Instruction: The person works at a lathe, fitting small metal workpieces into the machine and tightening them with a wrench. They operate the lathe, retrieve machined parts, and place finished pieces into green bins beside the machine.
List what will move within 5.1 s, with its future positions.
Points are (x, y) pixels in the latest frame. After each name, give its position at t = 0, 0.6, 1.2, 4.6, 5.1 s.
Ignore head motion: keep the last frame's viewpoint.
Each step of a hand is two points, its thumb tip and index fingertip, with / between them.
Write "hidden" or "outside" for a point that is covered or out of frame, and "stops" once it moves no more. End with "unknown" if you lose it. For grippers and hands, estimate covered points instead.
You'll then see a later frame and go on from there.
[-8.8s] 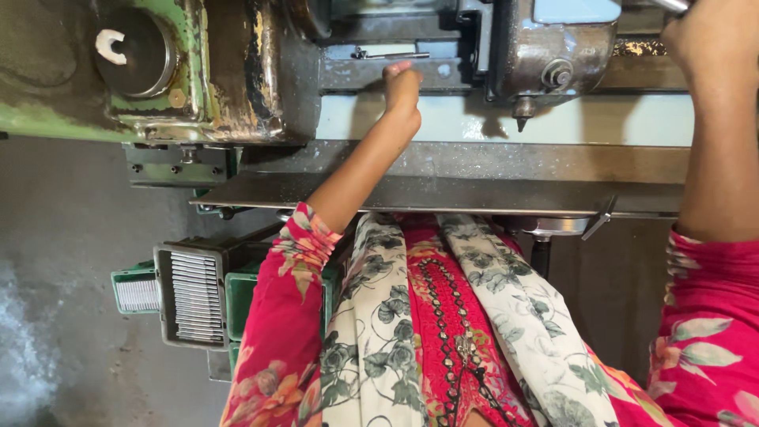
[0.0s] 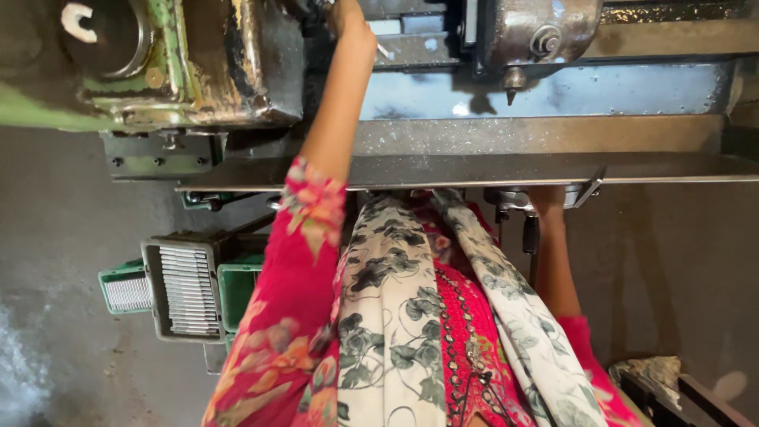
steel rod: (377, 46) (220, 257) (299, 207) hidden hidden
round metal collar: (325, 7) (220, 256) (298, 206) hidden hidden
left hand: outside (232, 239)/(231, 244) (311, 184)/(310, 207) unknown
right hand: (520, 166)/(529, 160) (472, 164)/(477, 152) (343, 184)/(337, 195) (523, 195)/(532, 186) (462, 201)/(465, 195)

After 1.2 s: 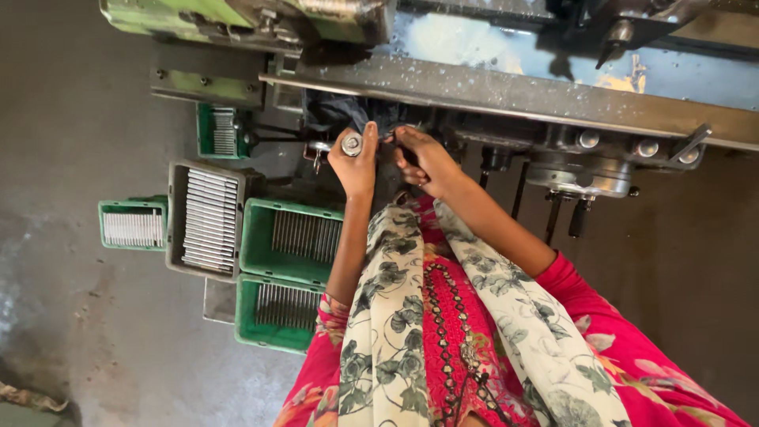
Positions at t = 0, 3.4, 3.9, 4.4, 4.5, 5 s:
steel rod: hidden hidden hidden (421, 161) (441, 171) (406, 198)
round metal collar: (352, 144) hidden hidden (423, 142) (442, 130) (452, 203)
small dark wrench: (401, 145) hidden hidden (458, 135) (458, 142) hidden
right hand: (402, 129)/(393, 140) (568, 180)/(577, 173) (506, 176)/(510, 171) (454, 135)/(461, 130) (452, 143)/(460, 136) (466, 205)/(458, 220)

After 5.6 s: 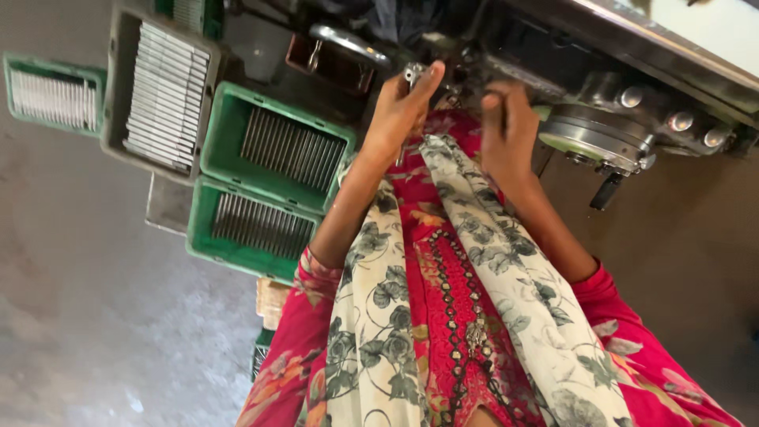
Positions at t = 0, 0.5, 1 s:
steel rod: (406, 116) (436, 96) (535, 4)
round metal collar: (414, 74) (449, 45) outside
small dark wrench: hidden (488, 70) (619, 2)
left hand: (441, 67)/(422, 102) (470, 39)/(439, 79) (583, 5)/(560, 26)
right hand: (484, 94)/(486, 94) (488, 84)/(506, 66) (621, 9)/(660, 3)

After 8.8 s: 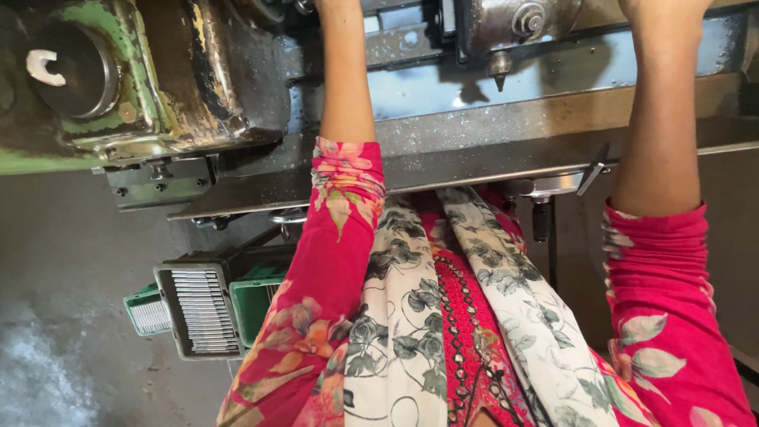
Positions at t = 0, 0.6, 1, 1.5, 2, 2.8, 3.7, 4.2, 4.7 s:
steel rod with collar: hidden outside (347, 14) (345, 2) (338, 34) (240, 245) (324, 238) (348, 246) (335, 246)

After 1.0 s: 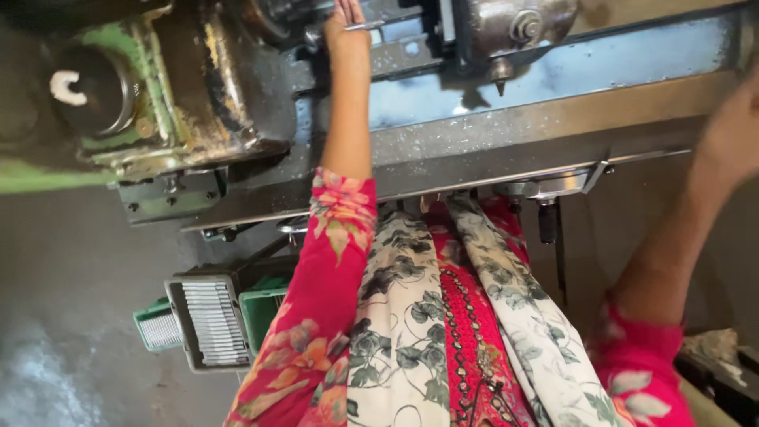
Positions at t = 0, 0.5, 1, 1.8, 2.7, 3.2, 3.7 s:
steel rod with collar: (350, 28) (347, 17) (341, 48) (250, 255) (332, 246) (357, 254) (344, 254)
left hand: outside outside outside/(318, 0) (263, 236)/(258, 242) (348, 229)/(336, 246) (367, 235)/(358, 253) (351, 233)/(349, 250)
right hand: (749, 64)/(736, 81) (669, 216)/(667, 223) (529, 171)/(533, 162) (459, 173)/(459, 163) (365, 214)/(363, 224) (367, 212)/(375, 228) (367, 212)/(371, 230)

